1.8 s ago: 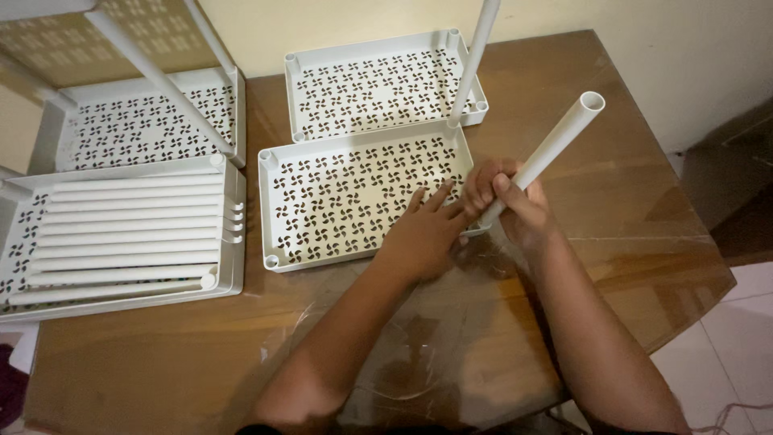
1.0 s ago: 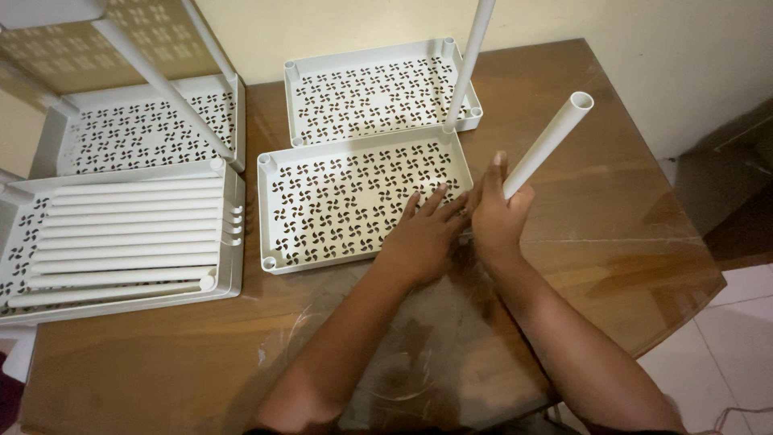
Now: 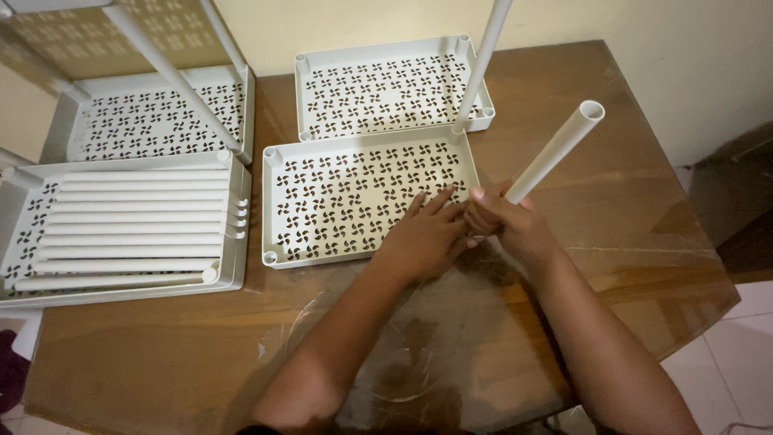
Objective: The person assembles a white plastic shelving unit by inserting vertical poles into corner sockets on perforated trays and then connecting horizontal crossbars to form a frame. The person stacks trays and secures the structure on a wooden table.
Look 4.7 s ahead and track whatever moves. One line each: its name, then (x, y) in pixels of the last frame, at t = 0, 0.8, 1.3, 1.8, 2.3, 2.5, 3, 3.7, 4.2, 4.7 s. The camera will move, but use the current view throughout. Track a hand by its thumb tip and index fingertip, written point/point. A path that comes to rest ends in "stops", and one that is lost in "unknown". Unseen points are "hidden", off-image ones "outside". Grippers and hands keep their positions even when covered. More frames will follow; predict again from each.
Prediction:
white plastic pole: (540, 166) (547, 165) (547, 162) (544, 160) (551, 162) (547, 161) (561, 165) (487, 120) (177, 200) (49, 214)
white perforated plastic tray: (372, 196) (374, 198) (371, 197) (370, 197) (374, 198) (371, 197) (371, 197) (337, 214) stops
left hand: (474, 243)/(474, 215) (471, 242)/(480, 206) (471, 246)/(467, 221) (470, 242)/(478, 209) (471, 249)/(470, 223) (470, 244)/(469, 216) (474, 242)/(485, 203) (401, 207)/(416, 186) (159, 265)/(178, 252) (5, 293)/(5, 278)
right hand: (479, 188)/(500, 220) (502, 167)/(491, 204) (496, 177)/(504, 219) (502, 161)/(487, 200) (501, 181)/(502, 220) (495, 179)/(503, 219) (496, 167)/(490, 202) (462, 192)/(451, 184) (250, 240)/(240, 230) (112, 250)/(100, 254)

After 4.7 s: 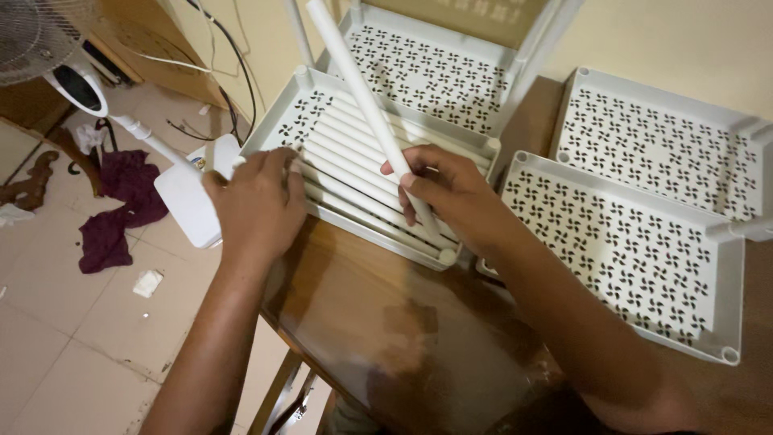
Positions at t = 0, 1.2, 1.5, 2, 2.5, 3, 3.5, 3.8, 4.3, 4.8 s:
white plastic pole: (377, 123) (319, 187) (287, 155) (319, 194) (336, 205) (346, 195) (343, 191) (343, 192) (343, 194) (337, 190)
left hand: (294, 167)/(293, 153) (280, 164)/(239, 127) (233, 159)/(225, 131) (259, 174)/(246, 153) (278, 184)/(288, 172) (379, 228)/(391, 222) (384, 233)/(398, 224) (379, 225)/(393, 218) (376, 222)/(390, 219) (393, 238)/(395, 226)
right hand: (404, 178)/(385, 174) (357, 218)/(354, 201) (335, 202)/(334, 182) (358, 219)/(357, 207) (379, 221)/(379, 223) (405, 234)/(412, 232) (413, 243)/(421, 236) (417, 241)/(419, 230) (417, 245)/(424, 237) (418, 242)/(423, 237)

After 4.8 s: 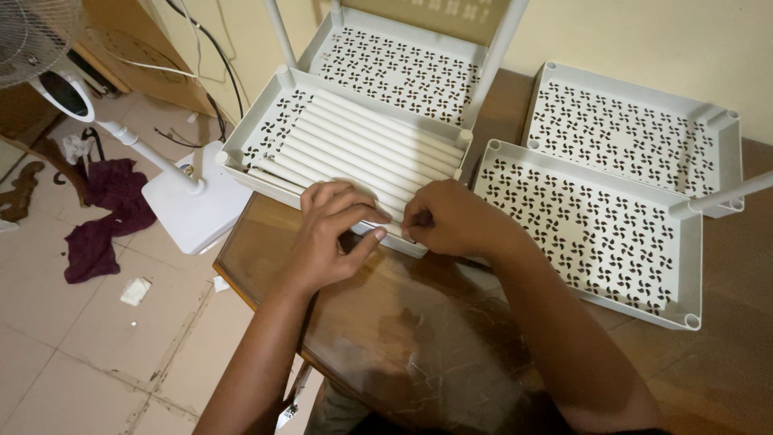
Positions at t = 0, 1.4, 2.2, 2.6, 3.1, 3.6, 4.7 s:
white plastic pole: (326, 190) (345, 193) stops
white plastic pole: (734, 192) (734, 192) outside outside outside outside outside
white perforated plastic tray: (583, 230) (583, 230) (556, 232) (545, 232) (551, 232) stops
left hand: (382, 232)/(384, 221) (599, 234)/(607, 231) (669, 213)/(676, 174) (628, 198)/(669, 185) (648, 218)/(665, 185) (662, 231)/(661, 183) (655, 233)/(654, 184)
right hand: (406, 236)/(411, 231) (596, 196)/(596, 198) (770, 135)/(750, 176) (766, 138)/(755, 183) (765, 130)/(736, 173) (756, 129)/(724, 166) (749, 136)/(707, 167)

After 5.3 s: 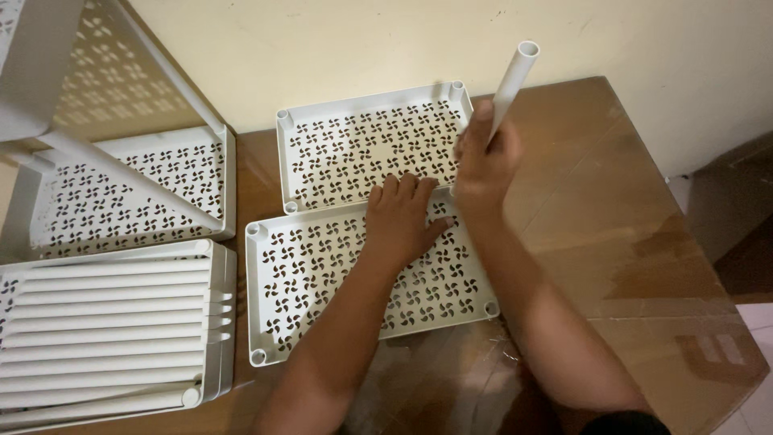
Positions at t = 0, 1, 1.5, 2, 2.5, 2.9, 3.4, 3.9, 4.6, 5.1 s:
left hand: (448, 226)/(431, 185) (435, 233)/(420, 180) (255, 277)/(191, 238) (235, 292)/(186, 264) (342, 276)/(308, 237) (423, 303)/(401, 251) (428, 347)/(414, 258) (426, 339)/(413, 255) stops
right hand: (487, 111)/(466, 135) (476, 104)/(464, 150) (473, 110)/(462, 147) (471, 107)/(464, 145) (473, 107)/(461, 145) (469, 106)/(462, 149) (467, 107)/(473, 152) (468, 116)/(462, 150) (459, 129)/(478, 163) (459, 132)/(450, 156)

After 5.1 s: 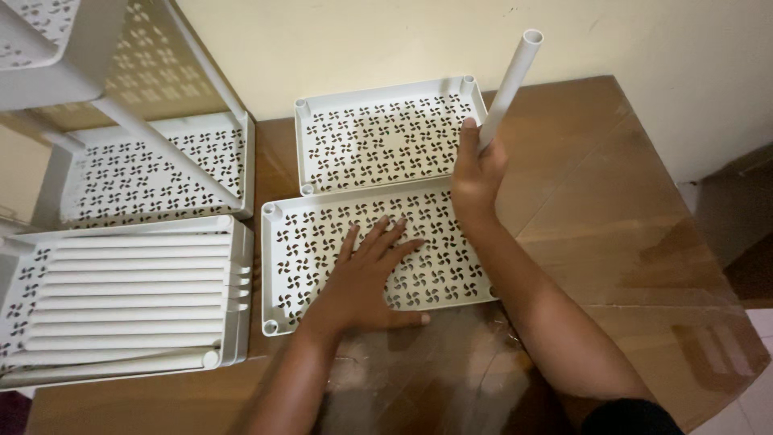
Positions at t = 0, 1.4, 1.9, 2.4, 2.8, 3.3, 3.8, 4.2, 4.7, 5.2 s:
left hand: (428, 325)/(422, 241) (426, 325)/(425, 243) (422, 326)/(423, 242) (425, 331)/(423, 242) (451, 229)/(438, 177) (429, 202)/(442, 171) (446, 203)/(441, 173) (450, 201)/(444, 170) stops
right hand: (470, 122)/(461, 146) (490, 109)/(475, 133) (475, 97)/(472, 142) (469, 119)/(482, 141) (461, 123)/(480, 157) (470, 110)/(469, 154) (472, 111)/(470, 144) (523, 103)/(489, 156) (505, 105)/(483, 140) (553, 85)/(490, 123)

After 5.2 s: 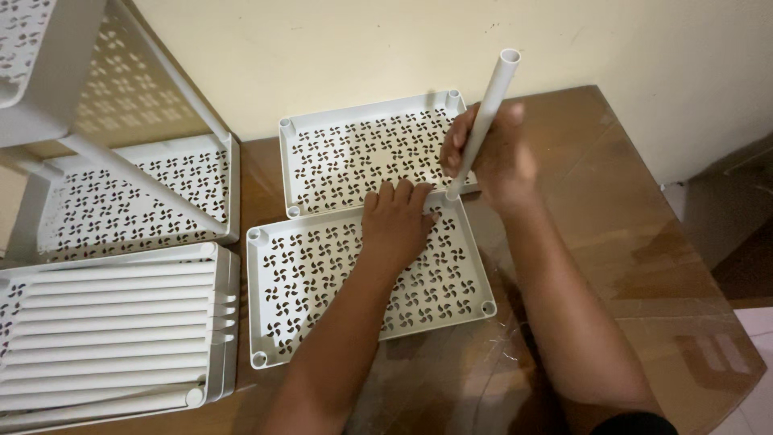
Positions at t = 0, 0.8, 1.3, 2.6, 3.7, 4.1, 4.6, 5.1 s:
white plastic pole: (481, 126) (492, 129) (485, 127) (508, 94) (431, 132) (295, 181) (99, 267) (105, 277)
left hand: (434, 218)/(426, 186) (435, 219)/(426, 188) (436, 219)/(430, 187) (440, 220)/(429, 188) (374, 226)/(377, 198) (264, 276)/(284, 265) (61, 296)/(81, 289) (56, 307)/(61, 285)
right hand: (525, 109)/(466, 144) (499, 116)/(472, 142) (520, 104)/(456, 137) (508, 40)/(485, 85) (411, 167)/(388, 176) (285, 239)/(283, 236) (193, 283)/(164, 258) (157, 283)/(153, 264)

